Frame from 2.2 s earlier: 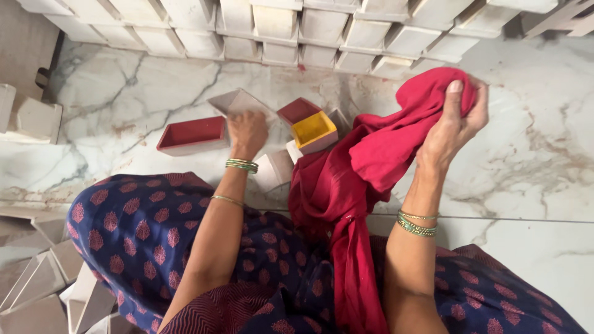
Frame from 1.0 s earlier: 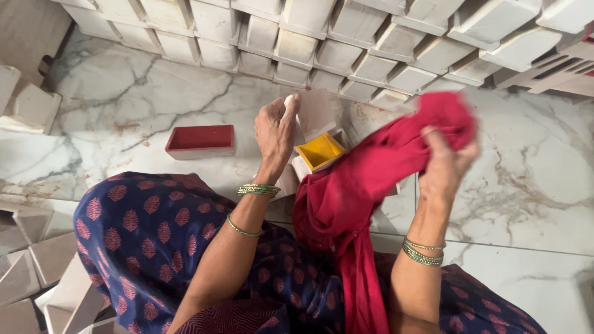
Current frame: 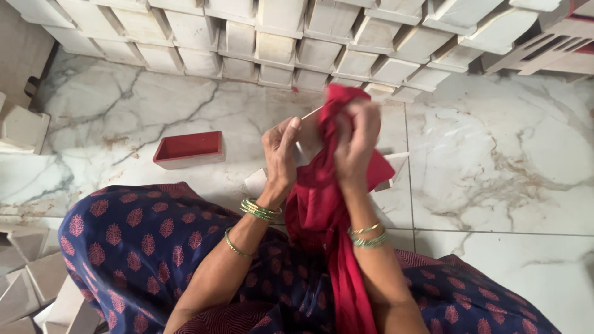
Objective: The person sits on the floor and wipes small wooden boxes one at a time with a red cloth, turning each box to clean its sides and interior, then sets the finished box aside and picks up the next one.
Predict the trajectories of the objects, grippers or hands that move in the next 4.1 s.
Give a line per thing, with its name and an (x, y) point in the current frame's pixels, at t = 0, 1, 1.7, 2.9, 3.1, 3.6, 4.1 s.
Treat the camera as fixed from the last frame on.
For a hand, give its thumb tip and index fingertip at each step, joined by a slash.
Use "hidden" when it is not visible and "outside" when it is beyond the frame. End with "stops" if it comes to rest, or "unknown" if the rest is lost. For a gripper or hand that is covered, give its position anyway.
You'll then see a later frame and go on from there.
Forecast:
red cloth: (327, 181) (326, 181) (342, 197) (349, 191) (348, 195) (349, 203) (353, 198)
white triangular wooden box: (314, 130) (308, 133) (330, 155) (330, 142) (350, 142) (350, 159) (343, 170)
left hand: (296, 117)/(294, 140) (276, 114)/(286, 140) (334, 158)/(327, 119) (334, 175)/(323, 154) (338, 171)/(315, 152) (338, 183)/(320, 163) (356, 159)/(340, 154)
right hand: (341, 113)/(345, 111) (335, 120)/(343, 117) (369, 121)/(365, 134) (396, 104)/(385, 115) (401, 112)/(392, 113) (413, 112)/(390, 120) (381, 115)/(381, 126)

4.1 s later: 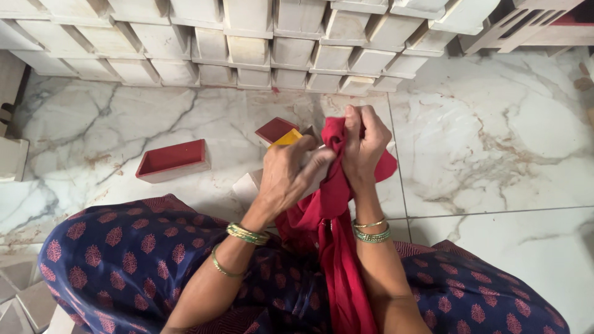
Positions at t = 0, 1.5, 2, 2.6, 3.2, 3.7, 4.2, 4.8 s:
red cloth: (329, 195) (325, 195) (318, 200) (323, 187) (337, 183) (333, 175) (334, 176) (304, 215)
white triangular wooden box: (317, 167) (297, 131) (295, 130) (304, 133) (301, 110) (282, 112) (295, 120) (295, 123)
left hand: (328, 155)/(314, 151) (252, 125)/(269, 122) (253, 126)/(269, 122) (227, 131)/(254, 154) (273, 134)/(274, 115) (255, 118)/(254, 118) (273, 122)/(266, 116) (273, 119)/(269, 118)
right hand: (349, 107)/(351, 119) (354, 109)/(357, 106) (334, 121)/(330, 112) (374, 110)/(350, 99) (383, 98)/(386, 92) (267, 158)/(259, 139) (278, 155)/(277, 138) (275, 154)/(278, 135)

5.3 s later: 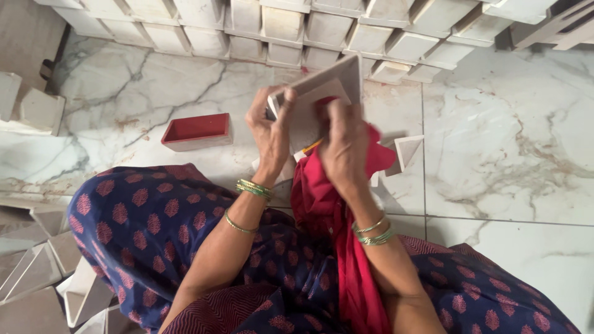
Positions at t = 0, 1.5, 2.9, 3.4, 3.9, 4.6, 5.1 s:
red cloth: (323, 190) (331, 190) (317, 197) (325, 186) (312, 186) (318, 187) (323, 196)
white triangular wooden box: (314, 100) (297, 78) (308, 92) (301, 85) (336, 76) (332, 87) (329, 96)
left hand: (293, 92)/(288, 91) (300, 112)/(270, 55) (300, 115)/(287, 65) (293, 106)/(275, 56) (310, 134)/(304, 65) (321, 117)/(308, 77) (312, 116)/(308, 85)
right hand: (329, 123)/(328, 103) (333, 121)/(335, 101) (305, 136)/(300, 128) (324, 136)/(321, 118) (298, 123)/(314, 118) (315, 117)/(310, 102) (308, 135)/(302, 119)

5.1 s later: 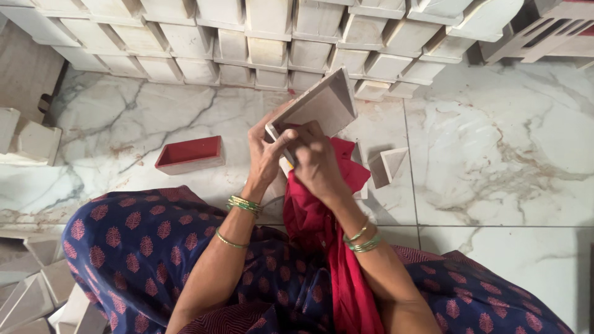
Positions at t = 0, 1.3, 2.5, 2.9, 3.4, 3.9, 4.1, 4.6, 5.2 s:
red cloth: (314, 209) (316, 196) (317, 197) (314, 210) (314, 207) (315, 195) (314, 201) stops
white triangular wooden box: (313, 113) (314, 117) (310, 121) (297, 112) (309, 119) (312, 121) (317, 117) (321, 119) (309, 116)
left hand: (298, 133)/(293, 105) (307, 137)/(297, 104) (307, 131)/(292, 111) (283, 118)/(272, 101) (299, 129)/(288, 114) (296, 120)/(295, 113) (290, 122)/(293, 111) (285, 117)/(294, 113) (286, 121)/(285, 113)
right hand: (297, 152)/(290, 136) (334, 113)/(330, 94) (323, 121)/(322, 106) (298, 149)/(288, 136) (300, 137)/(297, 123) (323, 118)/(323, 102) (296, 132)/(294, 119) (294, 124)/(290, 112) (291, 139)/(285, 131)

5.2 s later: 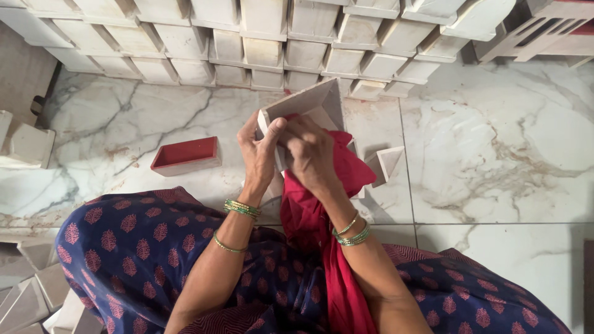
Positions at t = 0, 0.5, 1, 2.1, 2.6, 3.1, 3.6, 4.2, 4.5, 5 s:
red cloth: (311, 204) (308, 207) (312, 199) (307, 205) (309, 207) (309, 215) (307, 214) (310, 214) (312, 218) (302, 215)
white triangular wooden box: (304, 115) (307, 117) (289, 118) (281, 112) (285, 110) (282, 113) (278, 113) (294, 119) (279, 115) (295, 120)
left hand: (282, 121)/(281, 112) (289, 125)/(283, 118) (273, 111)/(268, 112) (281, 127)/(250, 84) (285, 134)/(254, 81) (275, 136)/(253, 85) (271, 135)/(249, 83) (289, 148)/(267, 92) (272, 134)/(249, 82) (292, 149)/(271, 92)
right hand: (287, 139)/(281, 131) (285, 144)/(281, 136) (295, 151)/(290, 136) (283, 148)/(276, 139) (300, 145)/(295, 135) (289, 169)/(273, 163) (284, 159)/(277, 149) (290, 161)/(283, 149) (294, 189)/(275, 186) (287, 160)/(279, 148)

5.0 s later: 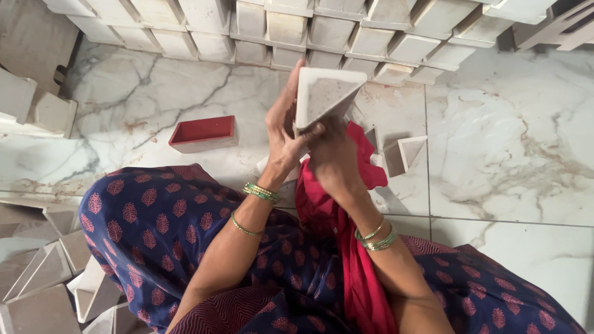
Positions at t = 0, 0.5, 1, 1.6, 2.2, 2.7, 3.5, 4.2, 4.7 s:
red cloth: (323, 199) (334, 188) (333, 192) (329, 193) (327, 194) (329, 189) (326, 196) (331, 196) (331, 195)
white triangular wooden box: (325, 100) (311, 96) (303, 92) (314, 93) (306, 92) (292, 91) (317, 96) (313, 102) (307, 106)
left hand: (321, 131)/(301, 70) (301, 108)/(282, 59) (290, 103)/(274, 56) (312, 113)/(285, 59) (302, 106)/(277, 64) (278, 97)/(255, 58) (310, 104)/(293, 63) (300, 98)/(290, 66) (294, 95)/(287, 72)
right hand: (312, 142)/(304, 129) (347, 138)/(334, 124) (327, 148)/(315, 138) (335, 122)/(332, 109) (314, 135)/(305, 123) (335, 129)/(329, 116) (311, 133)/(305, 120) (314, 136)/(309, 126) (315, 137)/(308, 129)

